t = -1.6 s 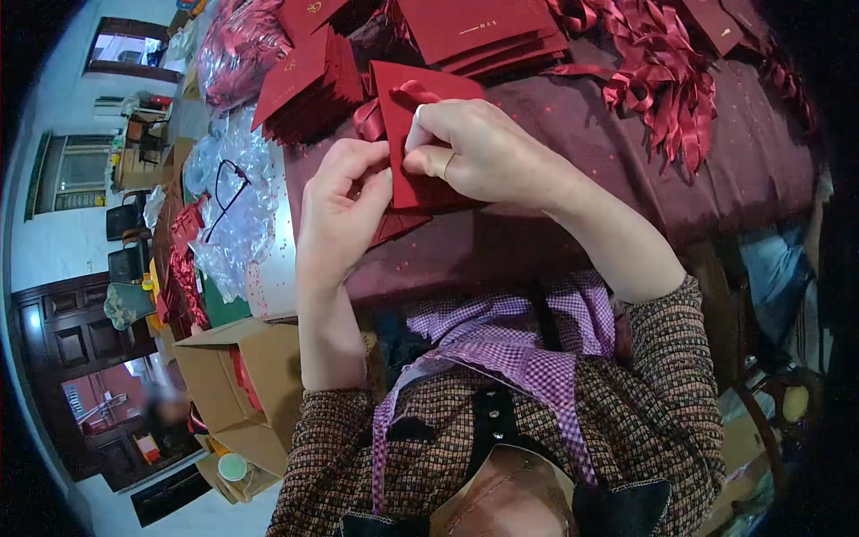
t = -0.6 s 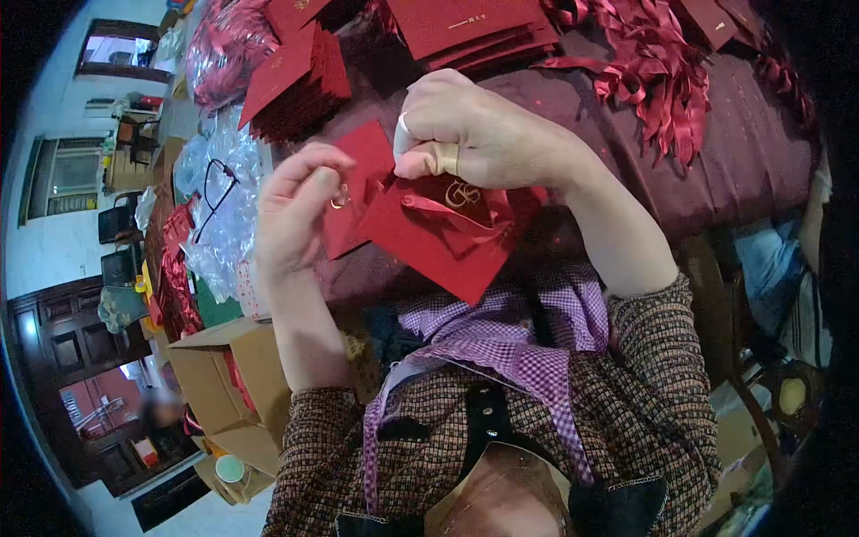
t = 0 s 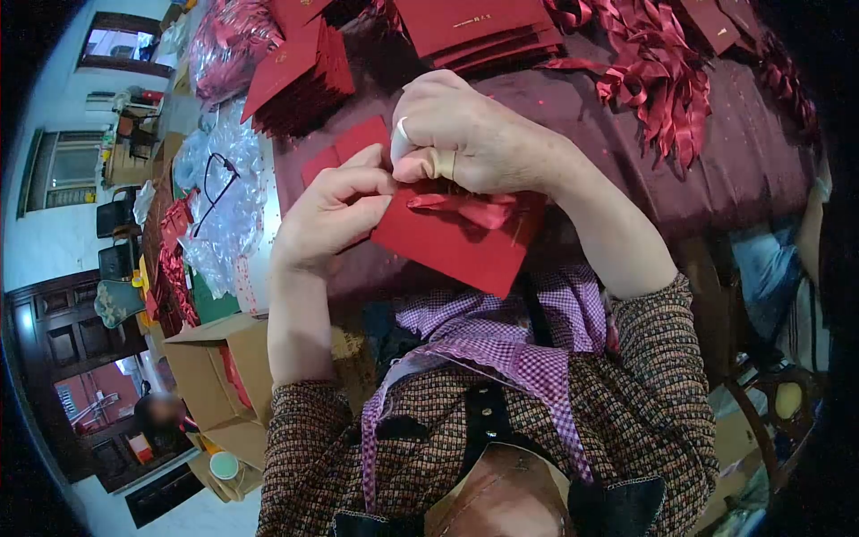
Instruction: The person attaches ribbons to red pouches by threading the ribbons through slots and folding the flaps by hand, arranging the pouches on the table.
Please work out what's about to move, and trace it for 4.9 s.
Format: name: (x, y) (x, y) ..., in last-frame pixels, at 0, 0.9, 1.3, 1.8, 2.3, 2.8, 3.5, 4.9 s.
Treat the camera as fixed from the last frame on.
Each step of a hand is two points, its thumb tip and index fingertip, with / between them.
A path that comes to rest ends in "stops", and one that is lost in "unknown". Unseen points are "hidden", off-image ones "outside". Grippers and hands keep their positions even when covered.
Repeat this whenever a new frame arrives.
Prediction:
red paper pouch with gold logo: (459, 226) (479, 140) (479, 156) (377, 159) outside outside outside outside
red paper pouch with gold logo: (346, 154) (346, 154) (346, 154) (346, 154) (346, 154) (334, 197) (375, 187) (402, 178)
red satin ribbon: (463, 207) (379, 72) (427, 86) (369, 188) hidden hidden outside outside
red satin ribbon: (572, 64) (572, 64) (572, 64) (572, 64) (572, 64) (572, 64) (552, 96) (505, 107)
left hand: (392, 207)/(392, 205) (368, 144)/(335, 82) (401, 147)/(378, 82) (315, 156)/(313, 137) (273, 168)/(272, 156) (316, 190)/(293, 195) (351, 177)/(330, 176) (370, 142)/(374, 126)
right hand: (403, 179)/(418, 164) (423, 74)/(392, 88) (395, 110)/(370, 116) (405, 122)/(387, 110) outside (462, 27)/outside (559, 93)/(560, 86) (390, 119)/(395, 116)

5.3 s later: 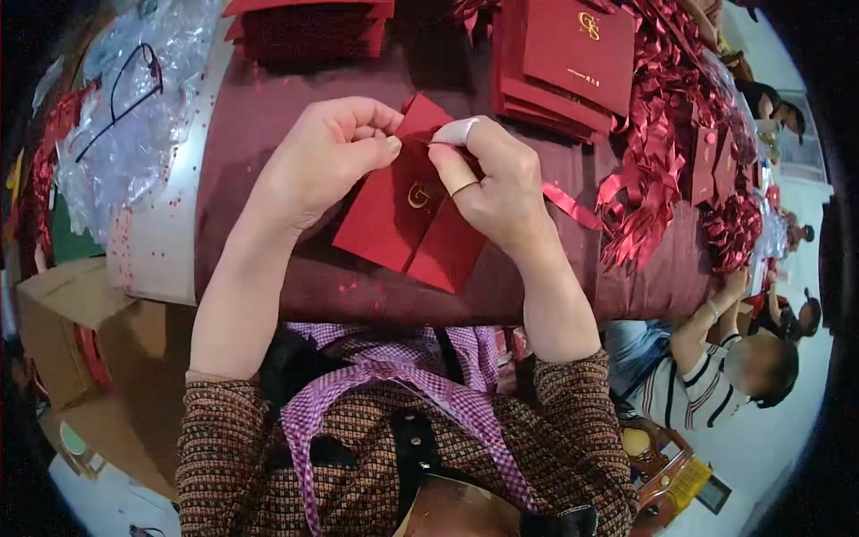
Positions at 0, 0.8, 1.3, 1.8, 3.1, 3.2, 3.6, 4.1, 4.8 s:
red paper pouch with gold logo: (416, 208) (421, 246) (434, 237) (420, 261) (421, 177) (414, 164) (429, 157) (432, 167) (463, 188)
red satin ribbon: (561, 201) (556, 214) (486, 182) (475, 208) (469, 113) (491, 125) (503, 117) (445, 114) (467, 112)
left hand: (397, 145)/(410, 131) (413, 175)/(431, 155) (411, 166)/(426, 149) (412, 180)/(414, 181) (359, 120)/(345, 126) (351, 111)/(334, 119) (355, 114)/(361, 117) (358, 138)/(362, 126) (370, 162)/(387, 130)
right hand: (437, 151)/(445, 142) (436, 168)/(452, 168) (450, 186)/(460, 170) (476, 170)/(465, 160) (517, 138)/(509, 119) (540, 149)/(524, 119) (593, 179)/(580, 138) (417, 190)/(415, 171) (433, 176)/(435, 161)

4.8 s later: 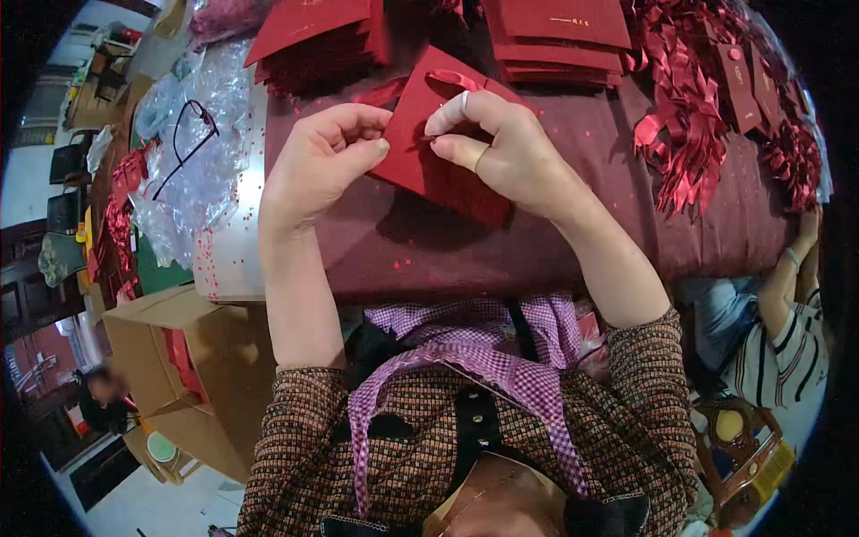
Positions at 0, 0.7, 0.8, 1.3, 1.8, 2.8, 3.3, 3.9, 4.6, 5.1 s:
red paper pouch with gold logo: (450, 141) (470, 125) (472, 122) (447, 142) (448, 180) (462, 265) (473, 273) (485, 192) stops
red satin ribbon: (450, 82) (459, 86) (466, 90) (454, 98) (459, 111) (466, 239) (353, 195) (486, 118) stops
left hand: (383, 145)/(393, 117) (427, 172)/(434, 150) (434, 175)/(438, 152) (411, 195)/(408, 163) (395, 226)/(413, 198) (412, 264)/(417, 246) (278, 169)/(293, 157) (479, 155)/(487, 73) (631, 399)/(621, 373) (446, 209)/(441, 187)
right hand: (440, 144)/(440, 131) (465, 168)/(474, 161) (472, 178)/(481, 164) (450, 189)/(456, 167) (447, 220)/(464, 207) (456, 244)/(420, 195) (482, 236)/(489, 229) (592, 52)/(530, 4) (588, 370)/(804, 396) (584, 337)/(634, 266)

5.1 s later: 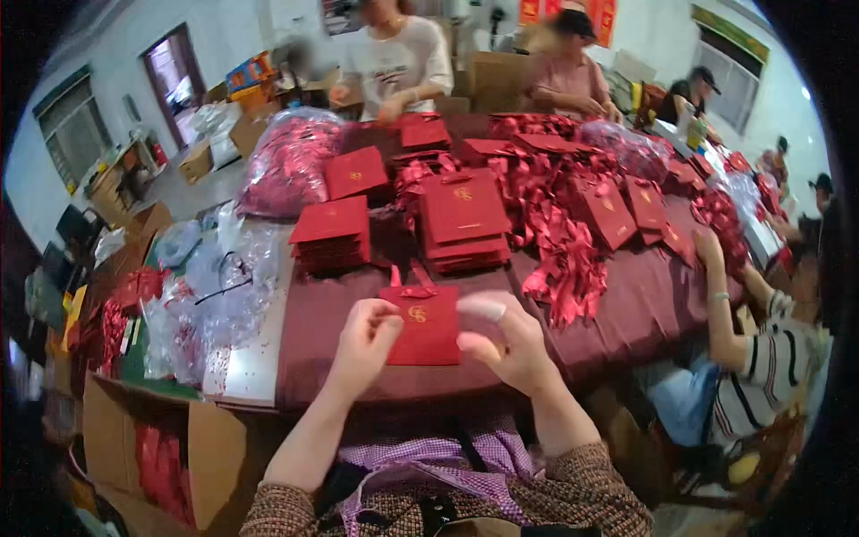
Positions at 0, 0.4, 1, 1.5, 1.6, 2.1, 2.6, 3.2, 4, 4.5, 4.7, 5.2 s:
red paper pouch with gold logo: (419, 325) (409, 324) (416, 310) (409, 312) (408, 313) (398, 327) (399, 336) (399, 334) (398, 346) (407, 343) (410, 344) (417, 347)
red satin ribbon: (416, 285) (409, 287) (383, 288) (361, 289) (357, 289) (357, 291) (358, 293) (359, 296) hidden hidden hidden hidden
red satin ribbon: hidden hidden hidden hidden hidden hidden hidden (503, 287) (471, 291) (467, 293) (475, 293) (483, 294)
left hand: (396, 319)/(394, 312) (367, 319)/(362, 314) (362, 292)/(359, 277) (352, 303)/(339, 288) (338, 298)/(334, 289) (362, 304)/(355, 308) (367, 307)/(367, 302) (371, 317)/(370, 304) (378, 318)/(379, 304) (386, 311)/(385, 293) (385, 314)/(383, 296) (394, 323)/(400, 308)
right hand: (458, 346)/(466, 306) (420, 389)/(416, 337) (452, 328)/(446, 309) (446, 305)/(435, 297) (449, 307)/(438, 300) (435, 328)/(422, 327) (523, 295)/(518, 285) (441, 288)/(439, 278) (396, 305)/(400, 300) (401, 300)/(397, 295) (403, 306)/(406, 293) (415, 316)/(417, 312)

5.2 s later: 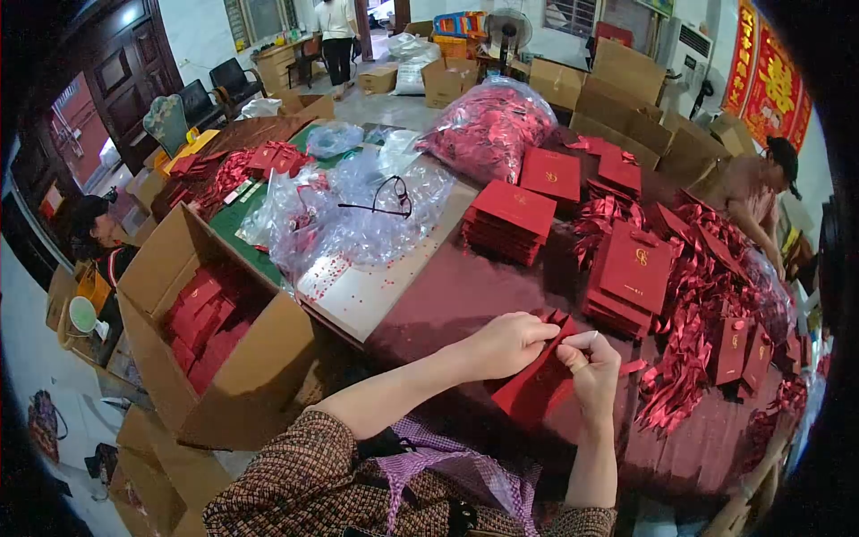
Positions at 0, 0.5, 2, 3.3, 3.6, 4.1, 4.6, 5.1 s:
red paper pouch with gold logo: (542, 376) (544, 401) (536, 365) (542, 362) (547, 359) (548, 357) (558, 352) (568, 354)
red satin ribbon: hidden hidden (510, 317) (515, 320) (518, 319) (520, 320) (526, 323) (543, 325)
red satin ribbon: (628, 367) (638, 383) (558, 372) (559, 352) (562, 346) (566, 342) (570, 341) (579, 339)
left hand: (542, 344)/(554, 334) (543, 362)/(552, 356) (503, 338)/(499, 334) (505, 355)/(516, 340) (511, 357)/(520, 345) (513, 362)/(524, 345) (521, 364)/(529, 351) (522, 365)/(539, 354)
right hand: (561, 349)/(566, 347) (564, 356)/(571, 339) (592, 361)/(593, 349) (565, 385)/(566, 373) (544, 380)/(549, 372) (542, 373)/(548, 367) (539, 372)/(548, 368) (548, 373)/(555, 370)

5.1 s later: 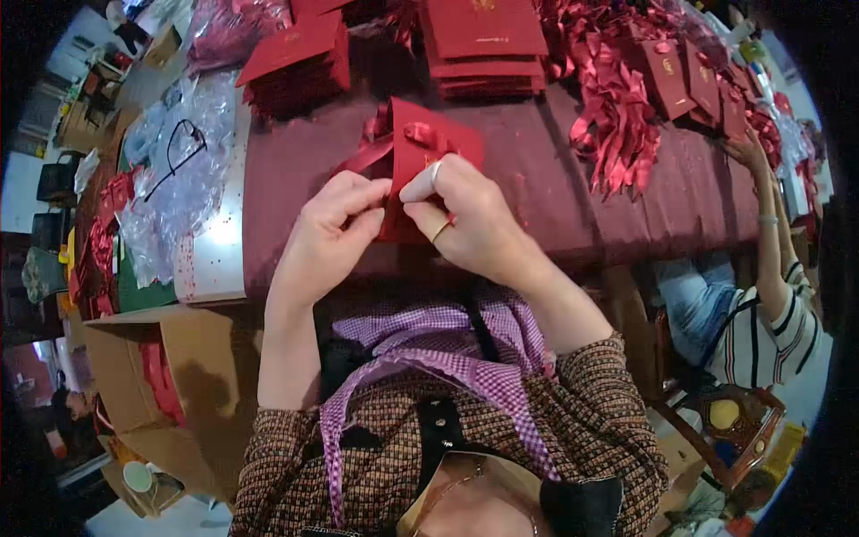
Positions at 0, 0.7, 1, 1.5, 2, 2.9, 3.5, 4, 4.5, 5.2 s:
red paper pouch with gold logo: (429, 164) (433, 312) (435, 311) (420, 250) (417, 38) (471, 16) (472, 8) stops
red satin ribbon: (365, 150) (388, 199) (398, 237) hidden hidden hidden hidden hidden hidden hidden
red satin ribbon: (424, 137) (441, 301) (360, 246) (381, 183) (352, 68) outside outside stops
stack of red paper pouches: (295, 67) (295, 67) (295, 67) (295, 67) (295, 67) (295, 67) (295, 67) (297, 62) (300, 92) (260, 201)
left hand: (377, 215)/(390, 186) (380, 277)/(383, 272) (300, 205)/(307, 207) (366, 211)/(384, 189) (290, 153)/(366, 166) (252, 152)/(281, 147) (232, 58)/(241, 74) (261, 50)/(276, 62) (265, 92)/(274, 108) (182, 215)/(231, 179)
right hand: (416, 204)/(420, 196) (425, 267)/(424, 264) (441, 288)/(447, 285) (400, 215)/(389, 153) (535, 56)/(474, 23) (484, 42)/(476, 21) (355, 12)/(363, 6) (318, 39)/(336, 50) (320, 72)/(328, 77) (292, 249)/(256, 217)

